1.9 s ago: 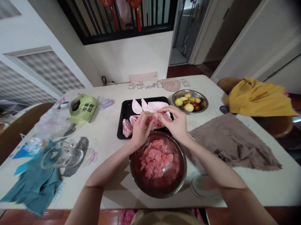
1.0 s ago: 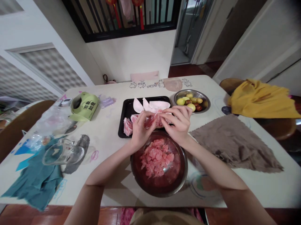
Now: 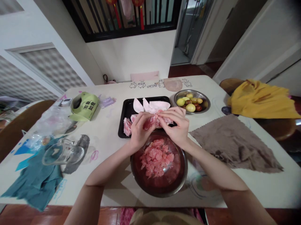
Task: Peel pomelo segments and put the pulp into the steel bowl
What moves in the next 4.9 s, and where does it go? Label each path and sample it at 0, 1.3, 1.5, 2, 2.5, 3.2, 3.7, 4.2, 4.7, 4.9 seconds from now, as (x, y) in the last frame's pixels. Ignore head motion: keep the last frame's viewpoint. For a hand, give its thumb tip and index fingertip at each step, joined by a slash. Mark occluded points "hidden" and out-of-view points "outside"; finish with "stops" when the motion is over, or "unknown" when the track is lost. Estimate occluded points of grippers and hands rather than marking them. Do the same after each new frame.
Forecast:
pink pomelo segment: (151, 121) (147, 121) (145, 120) (151, 123) (151, 126) (151, 127) (140, 124) (145, 123) (150, 123) (153, 119)
left hand: (155, 120)/(155, 117) (151, 118)/(152, 114) (150, 116)/(150, 113) (155, 124)/(155, 122) (151, 125)/(156, 122) (153, 138)/(153, 132) (141, 128)/(141, 121) (139, 115)/(148, 117) (147, 122)/(151, 116) (153, 122)/(154, 112)
right hand: (158, 116)/(157, 116) (158, 125)/(159, 127) (156, 128)/(154, 131) (158, 120)/(156, 120) (159, 126)/(156, 127) (161, 124)/(158, 124) (159, 115)/(157, 113) (153, 126)/(152, 122) (154, 126)/(154, 128) (161, 121)/(159, 124)

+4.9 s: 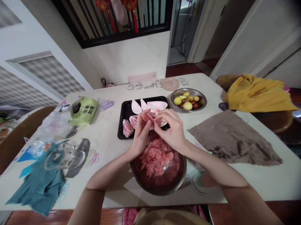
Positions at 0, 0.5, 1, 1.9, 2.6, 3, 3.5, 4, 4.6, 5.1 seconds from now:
left hand: (149, 122)/(150, 112) (150, 118)/(150, 111) (150, 118)/(150, 111) (154, 121)/(155, 114) (149, 119)/(150, 111) (153, 119)/(153, 111) (152, 118)/(153, 114) (150, 118)/(152, 112) (152, 119)/(154, 120) (148, 112)/(157, 111)
right hand: (156, 121)/(155, 124) (158, 116)/(157, 118) (154, 118)/(153, 119) (159, 114)/(158, 116) (153, 119)/(151, 114) (155, 114)/(154, 116) (155, 116)/(154, 118) (153, 116)/(151, 114) (155, 118)/(152, 118) (153, 121)/(149, 118)

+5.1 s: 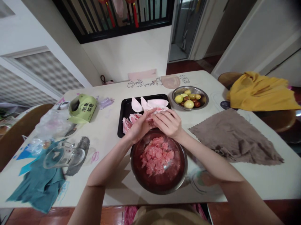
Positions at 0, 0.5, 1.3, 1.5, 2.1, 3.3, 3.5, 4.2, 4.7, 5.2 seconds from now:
pink pomelo segment: (150, 118) (150, 116) (152, 115) (152, 114) (149, 114) (148, 111) (147, 113) (147, 118) (147, 111) (151, 116)
left hand: (149, 110)/(158, 110) (152, 118)/(153, 106) (154, 116)/(155, 105) (153, 115)/(156, 107) (148, 110)/(153, 108) (154, 117)/(154, 113) (153, 117)/(150, 115) (153, 120)/(152, 121) (152, 116)/(152, 113) (154, 119)/(156, 119)
right hand: (154, 120)/(150, 117) (153, 123)/(149, 122) (159, 113)/(156, 113) (167, 103)/(166, 105) (155, 115)/(151, 108) (157, 112)/(153, 110) (156, 115)/(151, 112) (164, 106)/(162, 108) (157, 113)/(153, 111) (158, 116)/(156, 117)

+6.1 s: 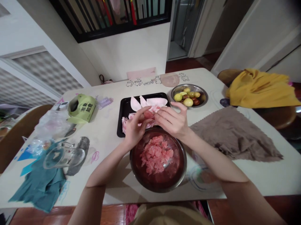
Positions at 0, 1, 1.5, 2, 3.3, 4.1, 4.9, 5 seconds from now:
pink pomelo segment: (149, 115) (149, 120) (148, 121) (143, 119) (138, 115) (145, 118) (147, 120) (149, 121)
left hand: (149, 119)/(150, 108) (146, 121)/(147, 117) (145, 123)/(148, 121) (143, 121)/(140, 118) (146, 113)/(143, 109) (145, 117)/(151, 110) (150, 120)/(152, 114) (151, 122)/(153, 115)
right hand: (156, 117)/(154, 119) (157, 116)/(154, 118) (157, 117)/(155, 119) (162, 107)/(161, 108) (153, 115)/(151, 111) (155, 117)/(150, 115) (155, 118)/(151, 117) (156, 118)/(152, 117)

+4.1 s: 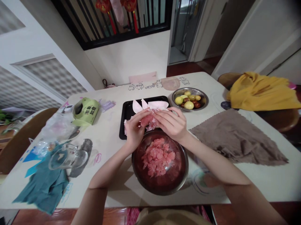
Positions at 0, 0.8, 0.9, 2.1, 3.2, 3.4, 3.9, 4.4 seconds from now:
left hand: (147, 119)/(152, 113) (152, 123)/(153, 116) (153, 124)/(154, 117) (152, 123)/(154, 116) (157, 126)/(152, 107) stops
right hand: (156, 120)/(152, 118) (156, 121)/(153, 119) (157, 120)/(154, 120) (161, 115)/(159, 117) (159, 118)/(155, 116) (156, 122)/(151, 119) (161, 121)/(157, 118) (156, 122)/(150, 120)

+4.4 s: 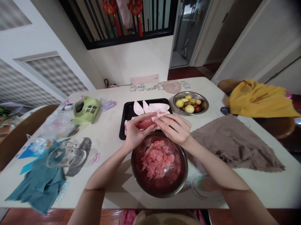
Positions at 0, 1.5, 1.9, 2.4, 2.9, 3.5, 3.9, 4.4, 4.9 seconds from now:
pink pomelo segment: (147, 123) (149, 128) (149, 128) (149, 129) (148, 117) (149, 116) (150, 115) (153, 118) (150, 115)
left hand: (157, 125)/(155, 114) (153, 127)/(156, 121) (153, 128)/(157, 123) (155, 130)/(155, 125) (150, 116)/(148, 111) (145, 114)/(147, 110) (149, 117)/(147, 112) (156, 121)/(150, 115) (150, 116)/(146, 111)
right hand: (158, 124)/(153, 122) (160, 124)/(157, 123) (164, 118)/(160, 118) (170, 107)/(166, 109) (158, 115)/(156, 111) (159, 114)/(156, 113) (157, 118)/(154, 118) (159, 119)/(158, 121) (163, 116)/(158, 118)

